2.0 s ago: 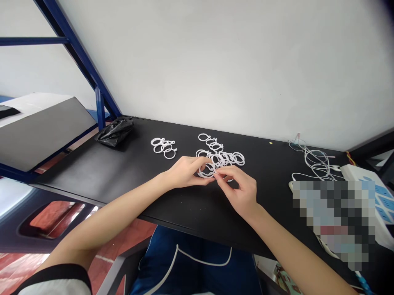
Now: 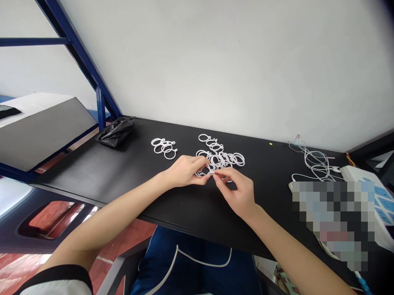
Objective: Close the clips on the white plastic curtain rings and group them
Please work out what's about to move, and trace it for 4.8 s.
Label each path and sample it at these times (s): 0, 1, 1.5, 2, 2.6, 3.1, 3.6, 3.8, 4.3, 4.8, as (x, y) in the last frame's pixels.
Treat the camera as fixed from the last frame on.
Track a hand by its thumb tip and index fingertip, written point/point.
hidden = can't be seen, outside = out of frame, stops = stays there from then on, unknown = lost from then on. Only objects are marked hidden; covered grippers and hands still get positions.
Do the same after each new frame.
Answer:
white plastic curtain ring: (203, 169) (178, 145) (176, 149) (174, 153) stops
white plastic curtain ring: hidden (204, 157) (204, 157) (204, 157) (204, 157) (203, 162) (204, 158) (204, 159) (205, 163) (206, 165)
left hand: (210, 174)/(205, 169) (186, 148)/(179, 145) (179, 151)/(179, 148) (204, 164)/(208, 161) (203, 160)/(205, 162) (209, 171)/(203, 168) (206, 165)/(208, 160) (207, 165)/(210, 157) (210, 170)/(208, 160) (212, 174)/(210, 166)
right hand: (217, 177)/(213, 175) (217, 177)/(213, 176) (217, 178)/(213, 176) (217, 177)/(213, 176) (217, 177)/(213, 176) (218, 176)/(213, 176) (218, 177)/(213, 176) (218, 177)/(213, 176) (222, 172)/(218, 168) (221, 171)/(216, 167)

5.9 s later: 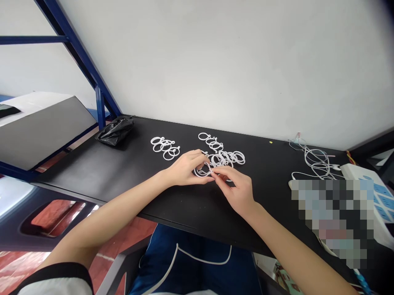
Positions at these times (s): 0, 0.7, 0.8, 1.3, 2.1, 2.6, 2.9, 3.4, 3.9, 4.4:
white plastic curtain ring: (203, 168) (202, 168) (202, 168) (203, 166) (201, 166) (201, 167) (201, 167) (201, 167) (201, 167) (196, 161)
left hand: (214, 180)/(209, 167) (213, 179)/(207, 169) (213, 181)/(209, 168) (210, 174)/(206, 164) (209, 173)/(203, 165) (209, 173)/(203, 165) (210, 174)/(202, 166) (210, 174)/(202, 166) (210, 173)/(202, 166) (205, 165)/(201, 161)

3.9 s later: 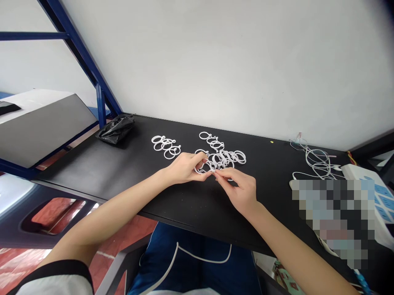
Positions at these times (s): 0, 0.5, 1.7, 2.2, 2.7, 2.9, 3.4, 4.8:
white plastic curtain ring: (203, 166) (197, 160) hidden (175, 147) stops
white plastic curtain ring: (201, 154) (201, 154) (201, 154) (200, 154) (208, 157) (211, 159) (212, 165) (207, 165)
left hand: (211, 172)/(203, 165) (206, 164)/(201, 160) (189, 150)/(190, 146) (199, 158)/(198, 160) (208, 163)/(208, 164) (211, 168)/(212, 168) (212, 175)/(216, 172) (214, 176)/(215, 158)
right hand: (218, 175)/(214, 176) (217, 175)/(212, 175) (217, 176)/(212, 177) (217, 176)/(211, 176) (224, 168)/(223, 159) (225, 167)/(224, 153) (223, 169)/(221, 165) (221, 173)/(215, 168)

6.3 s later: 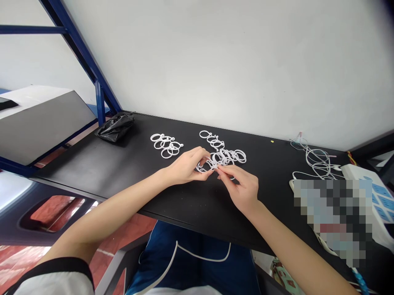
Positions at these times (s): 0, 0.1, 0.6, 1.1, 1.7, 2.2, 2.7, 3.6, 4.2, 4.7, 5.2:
white plastic curtain ring: (206, 165) (206, 165) (205, 165) (205, 165) (196, 145) (186, 152) stops
left hand: (212, 172)/(208, 163) (213, 172)/(208, 163) (213, 172)/(208, 163) (213, 172)/(208, 163) (202, 148)/(197, 142) (193, 152)/(188, 148) (191, 152)/(186, 148) (195, 152)/(196, 146) (211, 171)/(217, 154) (211, 171)/(214, 161) (210, 169)/(207, 163)
right hand: (220, 172)/(215, 169) (221, 172)/(215, 169) (221, 172)/(215, 171) (220, 171)/(216, 171) (212, 176)/(207, 172) (210, 179)/(205, 175) (209, 180)/(206, 177) (213, 174)/(209, 175) (211, 177)/(209, 179) (209, 181)/(208, 182) (212, 180)/(209, 183)

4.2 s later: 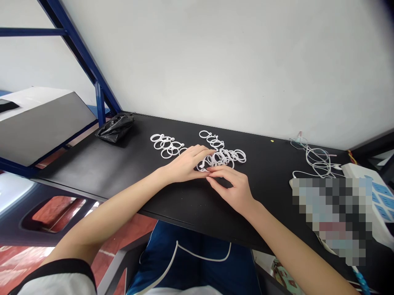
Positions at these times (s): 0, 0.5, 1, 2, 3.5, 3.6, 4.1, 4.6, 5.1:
left hand: (211, 171)/(217, 154) (211, 171)/(213, 161) (210, 169)/(207, 163) (209, 172)/(210, 165) (209, 175)/(212, 167) (209, 175)/(213, 166) stops
right hand: (211, 177)/(208, 179) (209, 181)/(208, 182) (211, 180)/(209, 182) (215, 174)/(212, 171) stops

